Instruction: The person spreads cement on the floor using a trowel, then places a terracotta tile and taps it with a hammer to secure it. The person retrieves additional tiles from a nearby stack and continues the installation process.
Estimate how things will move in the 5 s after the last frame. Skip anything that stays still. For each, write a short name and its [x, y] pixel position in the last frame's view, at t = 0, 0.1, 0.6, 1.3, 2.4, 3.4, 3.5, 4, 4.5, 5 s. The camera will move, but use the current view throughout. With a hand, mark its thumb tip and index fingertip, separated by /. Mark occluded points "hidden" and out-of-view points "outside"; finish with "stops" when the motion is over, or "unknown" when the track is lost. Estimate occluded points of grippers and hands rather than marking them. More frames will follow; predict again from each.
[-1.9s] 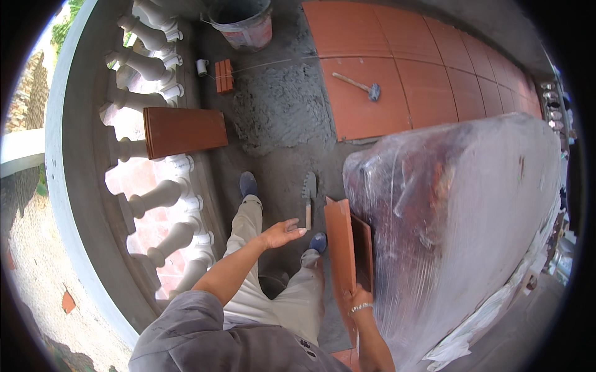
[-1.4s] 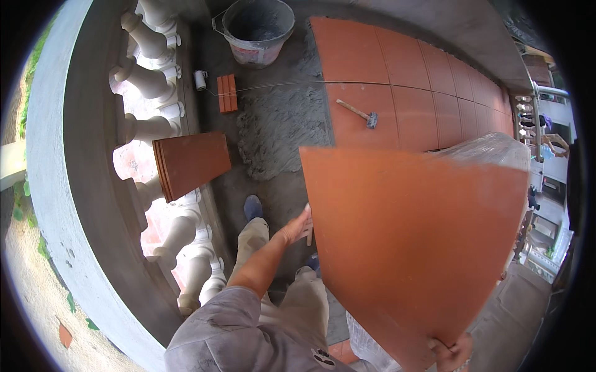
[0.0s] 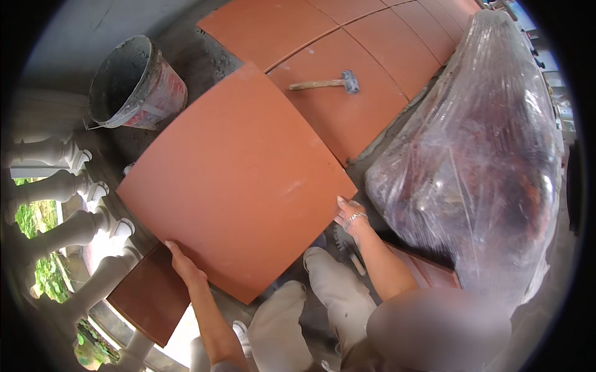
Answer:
large square terracotta tile: [238, 179] [246, 181] [252, 165] [255, 162] stops
left hand: [167, 243]/[177, 240] [178, 233]/[188, 231] [194, 206]/[203, 204] [196, 199]/[205, 198] [198, 196]/[211, 201] [180, 176]/[163, 174] [180, 177]/[164, 175] [174, 175]/[162, 175] [186, 176]/[168, 170] [215, 172]/[194, 161]
right hand: [338, 197]/[338, 197] [337, 196]/[338, 197] [334, 176]/[337, 179] [331, 174]/[336, 178] [282, 200]/[283, 194] [238, 230]/[234, 227] [238, 230]/[233, 227] [237, 233]/[233, 229] [225, 238]/[219, 235] [291, 163]/[288, 136]

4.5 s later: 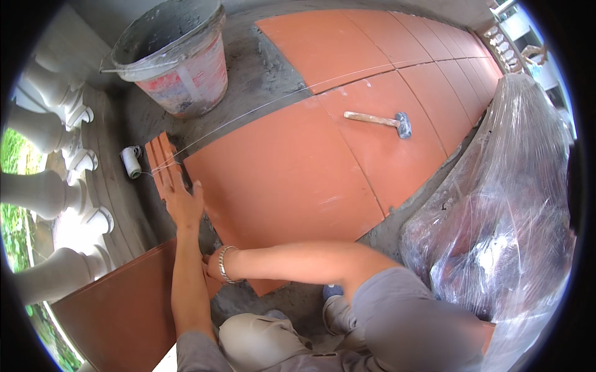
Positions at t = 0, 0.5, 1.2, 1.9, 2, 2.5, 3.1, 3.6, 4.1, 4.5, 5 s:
rubber mallet with wooden handle: [384, 121] [384, 121] [384, 121] [384, 121] [384, 121] [384, 121] [384, 121] [384, 121] [383, 123] [390, 123] [267, 148]
left hand: [200, 185]/[179, 171] [236, 191]/[213, 171] [247, 193]/[221, 175] [252, 199]/[224, 179] [251, 199]/[224, 179] [243, 201]/[219, 180] [239, 206]/[215, 181] [240, 208]/[215, 181] [241, 206]/[215, 180] [244, 204]/[219, 170] [254, 205]/[225, 166]
right hand: [232, 277]/[223, 270] [330, 203]/[332, 171] [327, 211]/[328, 171] [331, 216]/[331, 177] [331, 216]/[332, 177] [318, 215]/[325, 179] [285, 148]/[297, 124] [279, 131]/[293, 107] [362, 117]/[373, 120] [379, 142]/[381, 133] [284, 168]/[294, 164]

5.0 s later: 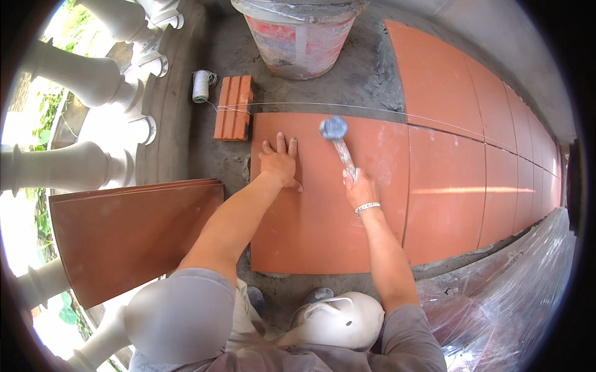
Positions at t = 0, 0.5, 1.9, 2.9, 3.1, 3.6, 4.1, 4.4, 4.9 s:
rubber mallet with wooden handle: [342, 149] [356, 139] [381, 163] [366, 247] [358, 262] [357, 271] [369, 258] [416, 148] [361, 152]
left hand: [298, 190]/[292, 139] [300, 190]/[292, 139] [296, 192]/[289, 141] [291, 187]/[281, 138] [290, 189]/[280, 141] [290, 192]/[278, 144] [292, 198]/[279, 149] stops
right hand: [345, 175]/[355, 176] [345, 164]/[354, 165] [372, 193]/[380, 198] [360, 272]/[368, 273] [362, 284]/[366, 283] [368, 297]/[370, 295] [373, 285]/[382, 280] [380, 177]/[374, 183] [360, 165]/[361, 164]

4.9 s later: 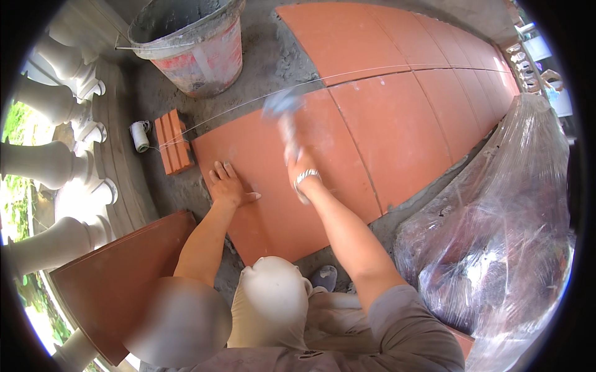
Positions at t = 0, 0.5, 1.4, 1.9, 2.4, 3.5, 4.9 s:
rubber mallet with wooden handle: [287, 126] [312, 157] [324, 149] [302, 103] [297, 151] [306, 147] [337, 226]
left hand: [256, 198]/[224, 163] [257, 199]/[226, 164] [260, 199]/[229, 166] [260, 199]/[229, 167] [261, 198]/[229, 167] [268, 183]/[256, 138] [263, 181]/[252, 137]
right hand: [294, 138]/[297, 139] [320, 167]/[332, 170] [338, 179]/[349, 179] [310, 154]/[318, 147] [292, 174]/[304, 173] [310, 168]/[322, 171] [346, 252]/[356, 250]

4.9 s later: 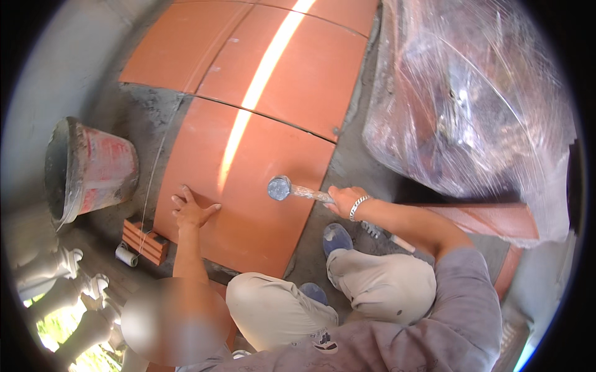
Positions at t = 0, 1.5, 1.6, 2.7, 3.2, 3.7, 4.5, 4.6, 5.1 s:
rubber mallet with wooden handle: [299, 192] [233, 163] [243, 166] [303, 176] [296, 173] [292, 181] [306, 167] [312, 171] [292, 125]
left hand: [218, 209]/[182, 186] [223, 211]/[185, 191] [223, 211]/[185, 191] [218, 209]/[182, 189] [250, 211]/[215, 185] [266, 212]/[234, 179] [267, 211]/[234, 180] [268, 211]/[235, 180] [252, 214]/[213, 191]
right hand: [325, 207]/[336, 196] [255, 184]/[261, 172] [258, 185]/[264, 173] [330, 195]/[339, 187] [322, 195]/[331, 186] [318, 193]/[325, 184] [330, 190]/[340, 185] [331, 190]/[342, 184] [303, 178]/[297, 167]

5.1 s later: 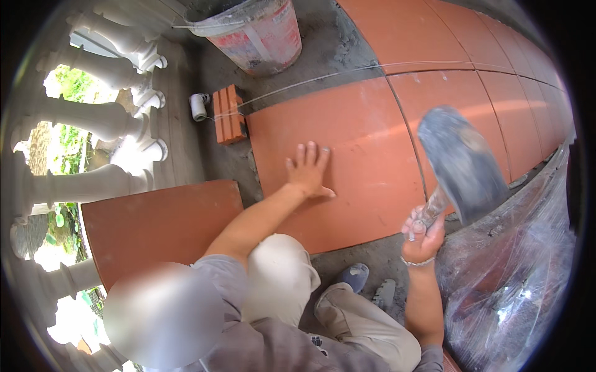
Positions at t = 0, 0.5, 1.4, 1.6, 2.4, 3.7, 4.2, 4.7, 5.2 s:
rubber mallet with wooden handle: [444, 186] [404, 167] [374, 179] [369, 150] [337, 215] [325, 245] [307, 206] [318, 218] [375, 230]
left hand: [331, 196]/[325, 148] [317, 193]/[304, 148] [318, 193]/[301, 151] [307, 221]/[293, 179] [293, 236]/[285, 193] [288, 234]/[285, 200] [288, 254]/[289, 241] [291, 256]/[287, 239] [285, 258]/[285, 242]
right hand: [413, 224]/[413, 212] [383, 201]/[385, 194] [376, 208]/[387, 209] [377, 191]/[385, 189] [359, 241]/[368, 231] [350, 261]/[361, 251] [330, 230]/[341, 221] [338, 237]/[348, 228] [381, 257]/[393, 255]

